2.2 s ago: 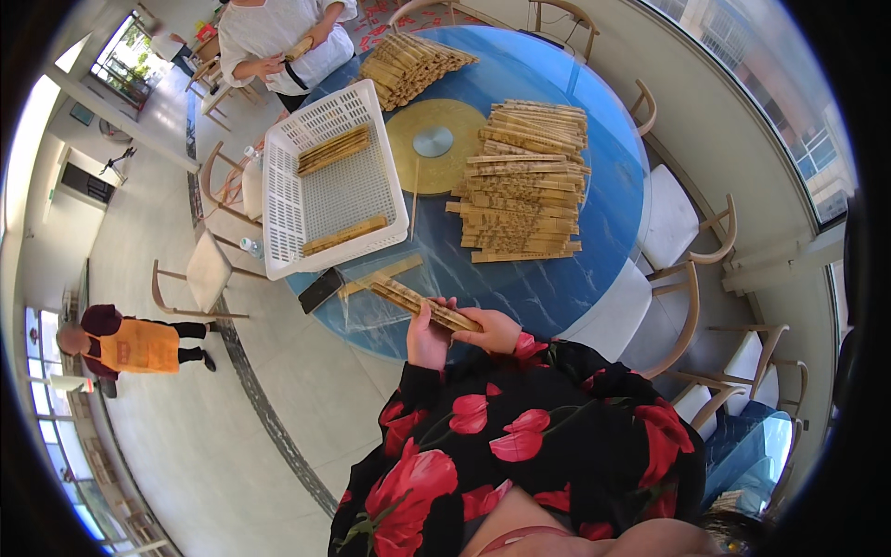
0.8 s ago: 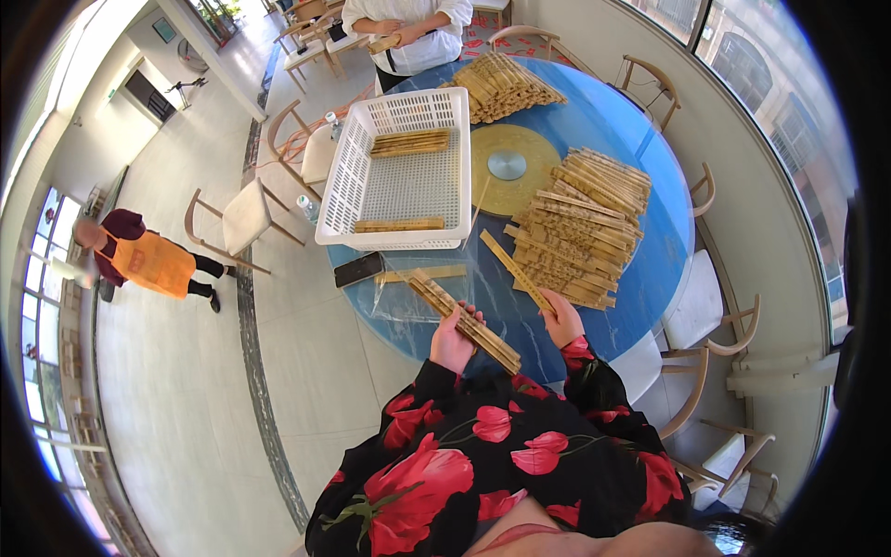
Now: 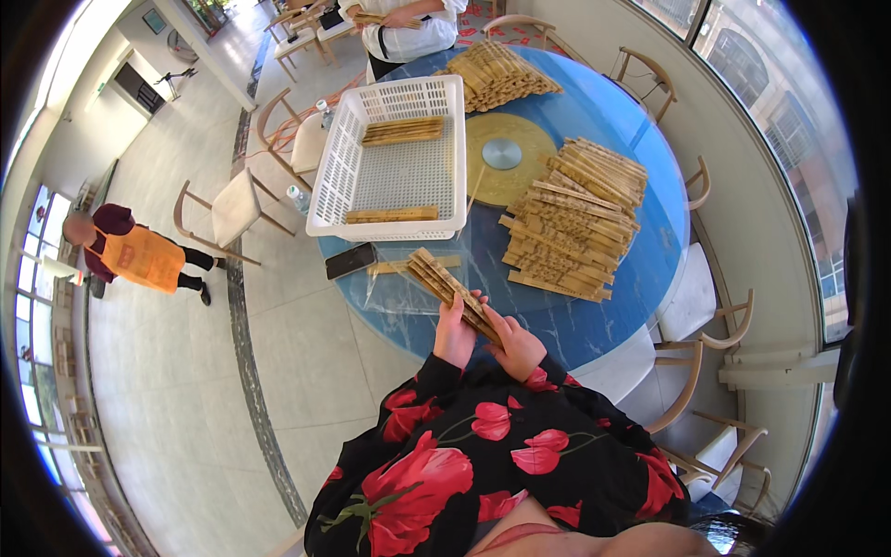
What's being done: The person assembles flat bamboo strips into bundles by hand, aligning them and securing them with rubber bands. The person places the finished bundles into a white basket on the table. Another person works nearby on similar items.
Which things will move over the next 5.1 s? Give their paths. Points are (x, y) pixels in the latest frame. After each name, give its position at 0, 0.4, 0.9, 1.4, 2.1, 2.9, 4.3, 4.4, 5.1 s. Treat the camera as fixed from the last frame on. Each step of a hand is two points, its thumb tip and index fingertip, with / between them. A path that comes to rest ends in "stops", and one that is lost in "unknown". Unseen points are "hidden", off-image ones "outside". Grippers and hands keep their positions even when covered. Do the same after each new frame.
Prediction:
bundle of bamboo strips: (458, 299) (471, 308) (473, 315) (475, 314) (444, 321) (456, 312) (446, 314) stops
left hand: (453, 296)/(462, 288) (444, 279)/(414, 246) (448, 288)/(430, 259) (441, 286)/(425, 255) (431, 303)/(439, 309) (443, 295)/(450, 300) (441, 297)/(446, 302) (439, 297)/(444, 303) (436, 299)/(441, 309)
right hand: (491, 347)/(488, 308) (502, 358)/(500, 315) (503, 362)/(503, 323) (500, 360)/(501, 326) (563, 270)/(565, 259) (552, 285)/(554, 266) (525, 297)/(523, 286) (537, 286)/(535, 279) (573, 255)/(574, 250)

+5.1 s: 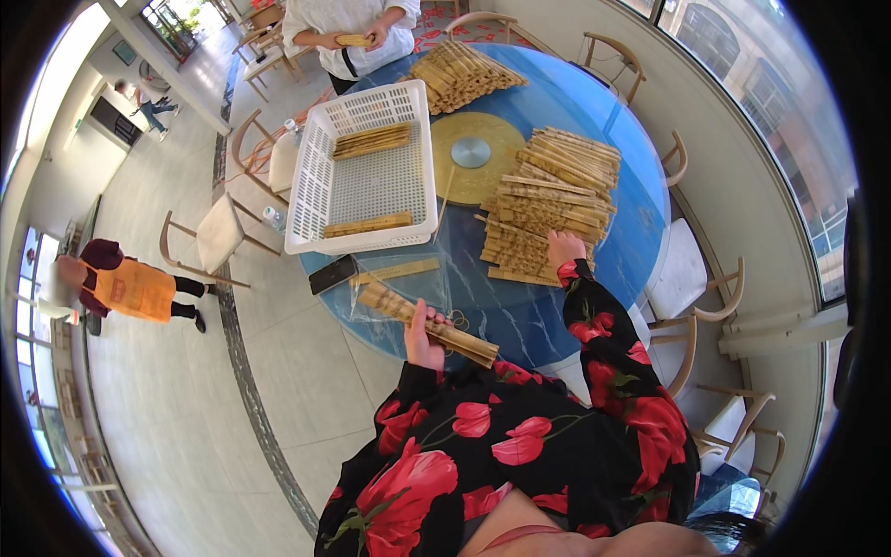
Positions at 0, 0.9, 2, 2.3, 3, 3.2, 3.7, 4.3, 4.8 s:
flat bamboo strip: (526, 234) (444, 309) hidden hidden hidden hidden hidden hidden hidden
flat bamboo strip: hidden hidden (521, 251) (441, 283) (434, 314) hidden hidden hidden hidden
flat bamboo strip: hidden hidden hidden hidden hidden hidden hidden (536, 240) (470, 278)
left hand: (416, 303)/(422, 313) (426, 300)/(434, 302) (426, 298)/(432, 309) (430, 295)/(438, 298) (424, 303)/(423, 306) (411, 303)/(413, 308) (415, 307)/(417, 312) (422, 303)/(425, 300) (430, 301)/(433, 285)
right hand: (552, 244)/(552, 240) (491, 340)/(470, 315) (541, 272)/(538, 262) (479, 316)/(463, 289) (466, 329)/(455, 311) (526, 280)/(529, 269) (554, 263)/(555, 254) (555, 269)/(554, 258) (495, 311)/(489, 288)

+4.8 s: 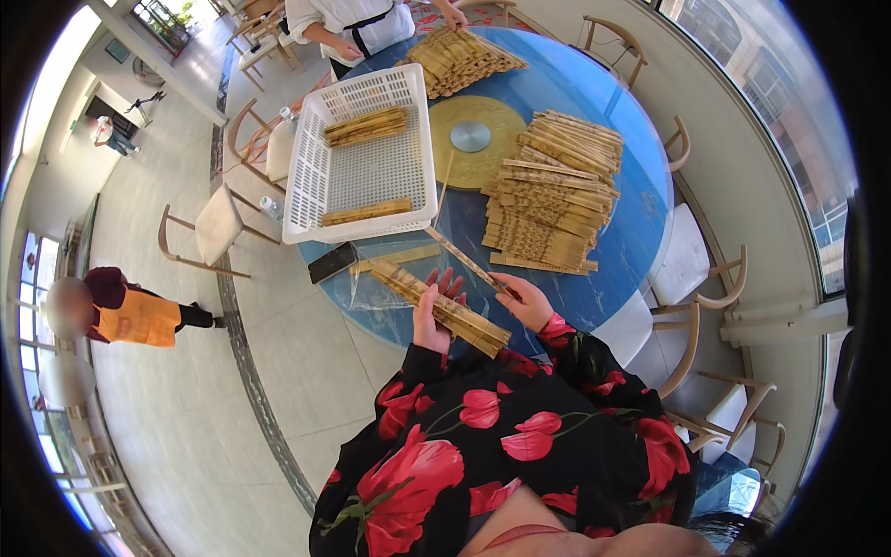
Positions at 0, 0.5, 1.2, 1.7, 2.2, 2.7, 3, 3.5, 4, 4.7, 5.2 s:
bundle of bamboo strips: (443, 308) (443, 303) (433, 309) (432, 307) (444, 304) (441, 292) (458, 302) (497, 307) (496, 323) (480, 332) (464, 314)
flat bamboo strip: (472, 265) (447, 289) hidden hidden hidden hidden hidden hidden hidden hidden hidden
flat bamboo strip: hidden hidden hidden hidden (497, 233) (447, 281) hidden hidden hidden hidden hidden
left hand: (432, 289)/(434, 273) (437, 290)/(440, 273) (424, 292)/(430, 298) (423, 291)/(426, 295) (438, 285)/(440, 285) (447, 284)/(445, 275) (487, 309)/(475, 289) (475, 340)/(432, 255) (448, 345)/(458, 300) (438, 352)/(459, 333) (448, 358)/(405, 269)
right hand: (497, 299)/(491, 275) (472, 315)/(464, 292) (504, 273)/(506, 266) (555, 234)/(555, 231) (523, 259)/(516, 239) (476, 315)/(464, 282) (469, 338)/(457, 290) (470, 335)/(463, 301) (479, 337)/(475, 312) (476, 344)/(470, 317) (476, 341)/(469, 315)

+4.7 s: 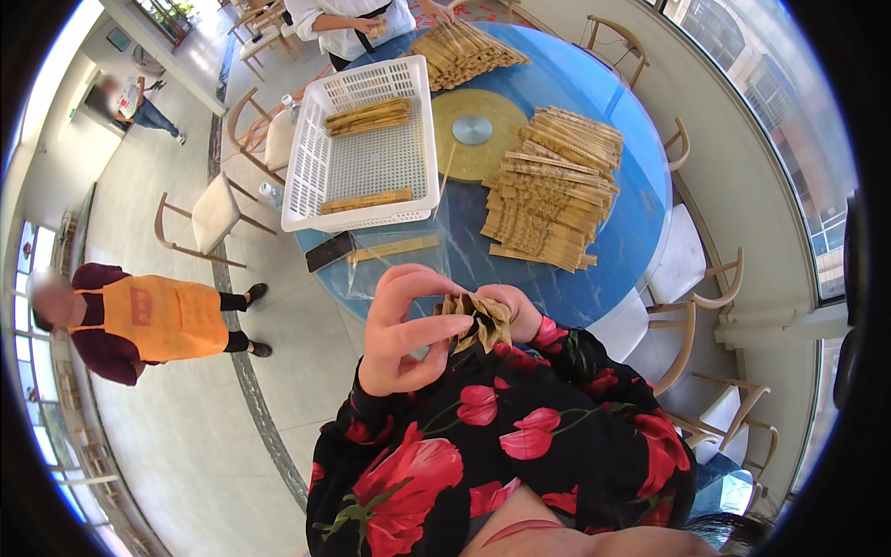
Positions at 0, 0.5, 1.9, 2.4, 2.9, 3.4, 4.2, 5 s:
bundle of bamboo strips: (480, 322) (465, 303) (483, 270) (493, 245) (534, 281) (506, 298) (472, 295) (481, 274)
rubber band: hidden hidden hidden hidden (445, 320) (445, 305) (430, 295) (444, 286)
left hand: (439, 339)/(463, 319) (450, 346)/(409, 254) (489, 291)/(468, 261) (447, 283)/(470, 285) (445, 323)/(445, 315) (445, 300)/(443, 298) (428, 277)/(437, 272) (440, 302)/(449, 257)
right hand: (474, 335)/(469, 307) (475, 331)/(467, 305) (470, 256)/(469, 257) (483, 228)/(484, 220) (515, 283)/(513, 272) (488, 305)/(483, 292) (472, 320)/(464, 317) (461, 271)/(457, 267)

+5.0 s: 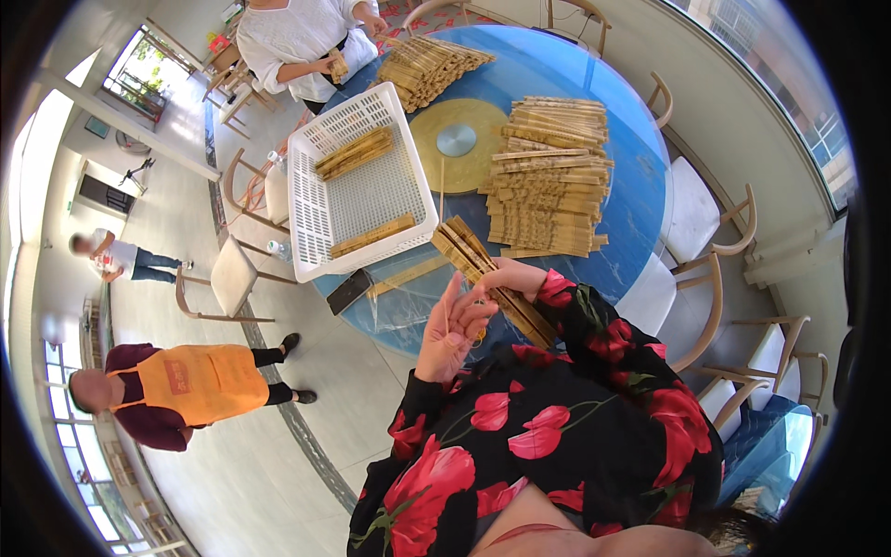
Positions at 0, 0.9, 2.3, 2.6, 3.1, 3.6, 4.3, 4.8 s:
bundle of bamboo strips: (494, 283) (501, 310) (442, 281) (438, 298) (445, 281) (439, 291) (369, 209) (374, 218)
rubber band: (457, 304) (458, 317) (406, 246) (397, 259) (414, 249) (407, 271) hidden hidden
left hand: (456, 320)/(457, 274) (460, 308)/(454, 295) (390, 280)/(417, 233) (422, 265)/(430, 253) (434, 291)/(449, 272) (447, 297)/(448, 286) (402, 361)/(409, 353) (396, 392)/(403, 383)
right hand: (474, 285)/(470, 281) (489, 328)/(483, 307) (484, 346)/(469, 334) (479, 362)/(466, 352) (480, 339)/(473, 325) (477, 343)/(480, 321) (400, 212)/(405, 191) (405, 210)/(396, 196)

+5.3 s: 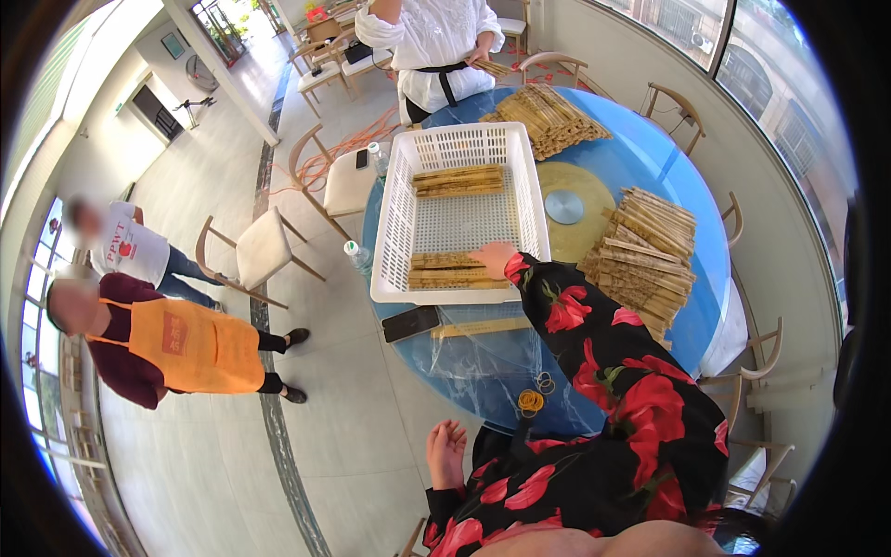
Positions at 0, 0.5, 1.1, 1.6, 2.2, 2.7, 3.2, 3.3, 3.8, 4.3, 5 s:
flat bamboo strip: hidden hidden hidden hidden hidden hidden hidden hidden hidden (616, 322) (550, 364)
left hand: (439, 430)/(446, 422) (492, 396)/(499, 389) (550, 386)/(557, 381) (542, 391)/(548, 385) (541, 393)/(547, 388) (530, 371)/(533, 360) (509, 270)/(508, 251) (534, 313)/(540, 300) (536, 394)/(545, 389) (554, 388)/(563, 385) (553, 362)/(565, 354)
right hand: (485, 265)/(469, 255) (588, 360)/(582, 341) (616, 364)/(617, 352) (620, 342)/(621, 331) (619, 342)/(621, 332) (621, 341)/(621, 330) (624, 364)/(629, 345) (625, 361)/(630, 343) (623, 339)/(623, 335) (623, 349)/(627, 338) (582, 395)/(572, 390)

